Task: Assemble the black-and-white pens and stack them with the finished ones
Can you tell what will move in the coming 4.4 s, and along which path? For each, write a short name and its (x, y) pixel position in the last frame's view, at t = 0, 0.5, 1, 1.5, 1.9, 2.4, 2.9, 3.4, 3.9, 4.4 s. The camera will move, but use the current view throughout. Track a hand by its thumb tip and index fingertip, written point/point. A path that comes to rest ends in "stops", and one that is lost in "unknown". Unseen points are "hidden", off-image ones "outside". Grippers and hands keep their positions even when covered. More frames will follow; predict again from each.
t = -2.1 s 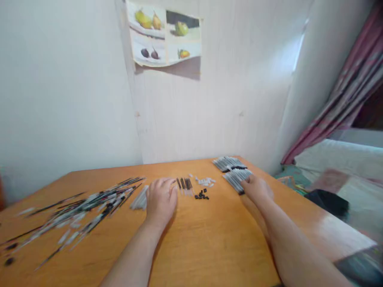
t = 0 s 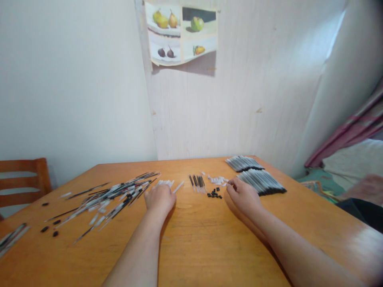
translucent pen barrel: (175, 191) (170, 181) (169, 179) (166, 190) (174, 181) (180, 185) (184, 188) (185, 189) (188, 191) (192, 192)
black ink refill: (195, 182) (195, 182) (195, 182) (191, 179) (193, 168) (199, 176) (195, 182) hidden hidden hidden
small black pen plug: hidden hidden hidden hidden hidden hidden hidden (218, 190) (217, 188) (205, 189)
left hand: (170, 195)/(169, 196) (171, 179)/(170, 178) (165, 173)/(162, 176) (164, 172)/(165, 174) (181, 179)/(183, 174) (187, 186)/(192, 180) (193, 191)/(199, 184) (195, 192)/(199, 185) (198, 194)/(202, 188) (202, 199)/(210, 192)
right hand: (229, 186)/(230, 189) (203, 187)/(204, 189) (196, 191)/(197, 191) (194, 187)/(196, 186) (201, 170)/(199, 170) (209, 173)/(209, 173) (208, 168)/(208, 176) (223, 197)/(223, 197) (219, 192)/(217, 190) (206, 190)/(206, 189)

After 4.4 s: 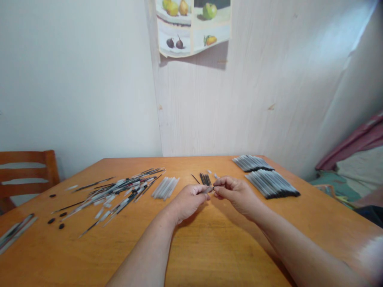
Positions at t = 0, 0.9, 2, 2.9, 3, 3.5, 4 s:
small black pen plug: (214, 188) (213, 192) (214, 192) (215, 190) (214, 190) (216, 188) (193, 169)
left hand: (210, 198)/(219, 192) (210, 202)/(221, 198) (214, 198)/(221, 197) (214, 197)/(221, 197) (213, 195)/(220, 199) (212, 197)/(213, 200) (198, 180)/(198, 180)
right hand: (215, 189)/(215, 188) (214, 191)/(216, 198) (215, 190)/(219, 198) (215, 189)/(221, 201) (216, 188)/(221, 199) (220, 181)/(224, 196) (237, 185)/(234, 183)

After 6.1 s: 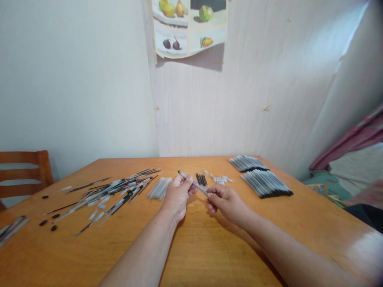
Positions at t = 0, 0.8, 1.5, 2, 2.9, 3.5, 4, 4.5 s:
translucent pen barrel: (193, 183) (205, 191) (257, 184) (252, 185) hidden hidden hidden hidden
small black pen plug: (179, 171) (214, 192) (245, 194) (263, 195) hidden hidden hidden hidden
small white pen cap: (207, 193) hidden hidden (242, 175) hidden hidden hidden hidden
translucent pen barrel: (169, 188) (169, 188) (169, 188) (169, 188) (169, 188) (171, 182) (161, 174) (162, 175)
left hand: (193, 178)/(191, 179) (208, 193)/(214, 189) (191, 180)/(192, 178) (186, 179)/(186, 178) (166, 192)/(165, 192) (167, 188)/(166, 190) (165, 172)/(163, 170) (158, 168)/(157, 171)
right hand: (207, 195)/(208, 199) (215, 192)/(220, 200) (271, 185)/(275, 193) (269, 189)/(274, 196) (247, 187)/(249, 193) (217, 186)/(218, 189) unknown

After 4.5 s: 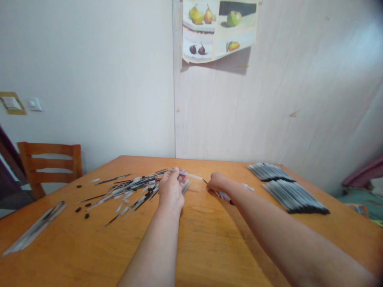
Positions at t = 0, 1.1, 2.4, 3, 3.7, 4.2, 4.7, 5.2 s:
translucent pen barrel: (189, 175) (201, 185) (212, 191) (214, 192) (216, 194) (217, 197) stops
black ink refill: (206, 183) (222, 185) hidden hidden hidden hidden hidden hidden
small black pen plug: hidden hidden (242, 196) (241, 197) (241, 196) (229, 199) stops
left hand: (180, 168)/(179, 171) (206, 189)/(213, 187) (215, 197)/(222, 196) (215, 199)/(221, 197) (218, 201)/(224, 199) (219, 202)/(228, 204) (218, 203)/(226, 207) (219, 204)/(227, 208)
right hand: (213, 190)/(213, 187) (233, 186)/(228, 185) (251, 200)/(245, 198) (247, 197)/(240, 197) (245, 198)/(244, 199) (236, 203)/(232, 204) stops

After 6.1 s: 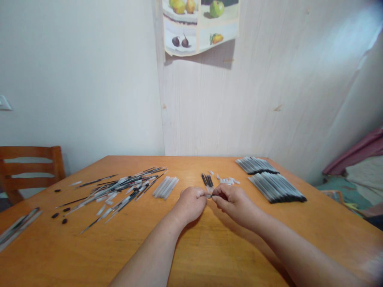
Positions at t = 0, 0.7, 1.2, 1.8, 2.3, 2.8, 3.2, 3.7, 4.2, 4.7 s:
translucent pen barrel: (200, 195) (200, 193) (201, 194) (204, 194) (205, 195) (205, 196) (204, 193) (205, 195) (200, 186) (196, 182)
small black pen plug: (211, 196) (212, 193) (213, 192) (214, 190) (216, 190) (218, 190) (215, 186) (210, 181) (206, 176) (199, 170)
left hand: (204, 201)/(212, 204) (205, 199)/(212, 203) (205, 199)/(211, 205) (212, 197)/(219, 198) (214, 200)/(217, 208) (213, 197)/(214, 207) (212, 199)/(210, 202) (214, 197)/(213, 204) (205, 187)/(205, 189) (199, 182)/(199, 184)
right hand: (216, 199)/(216, 202) (213, 194)/(216, 203) (212, 194)/(217, 203) (216, 190)/(221, 199) (218, 188)/(223, 200) (220, 185)/(225, 197) (218, 185)/(223, 197) (218, 184)/(224, 196) (237, 174)/(237, 183) (230, 184)/(229, 181)

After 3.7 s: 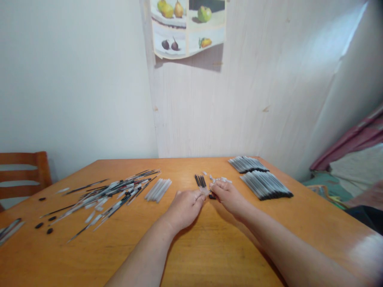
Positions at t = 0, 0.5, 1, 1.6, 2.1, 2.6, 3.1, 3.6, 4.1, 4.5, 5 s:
translucent pen barrel: (197, 196) (192, 188) (188, 184) (185, 186) (184, 180) (188, 182) (190, 183) (191, 181) (206, 189) (240, 166) (251, 186)
small black pen plug: (202, 182) (198, 177) (191, 172) (181, 168) (167, 171) (173, 170) (176, 172) (177, 169) (211, 180) (235, 188) (261, 197)
small white pen cap: hidden hidden (222, 184) (219, 183) (203, 191) (204, 192) (206, 193) (205, 193) (219, 172) (227, 159) (243, 175)
left hand: (205, 197)/(205, 205) (197, 188)/(197, 190) (192, 183)/(192, 185) (189, 179)/(187, 181) (183, 174)/(181, 178) (188, 176)/(186, 180) (192, 178)/(190, 181) (192, 177)/(191, 178) (205, 193)/(209, 188) (198, 187)/(197, 176) (192, 184)/(192, 180)
right hand: (210, 184)/(216, 196) (228, 174)/(229, 183) (222, 184)/(221, 181) (218, 182)/(220, 186) (204, 195)/(208, 197) (204, 195)/(207, 198) (207, 197)/(209, 199) (205, 196)/(206, 198) (214, 186)/(218, 196) (249, 174)/(250, 179) (272, 183)/(273, 188)

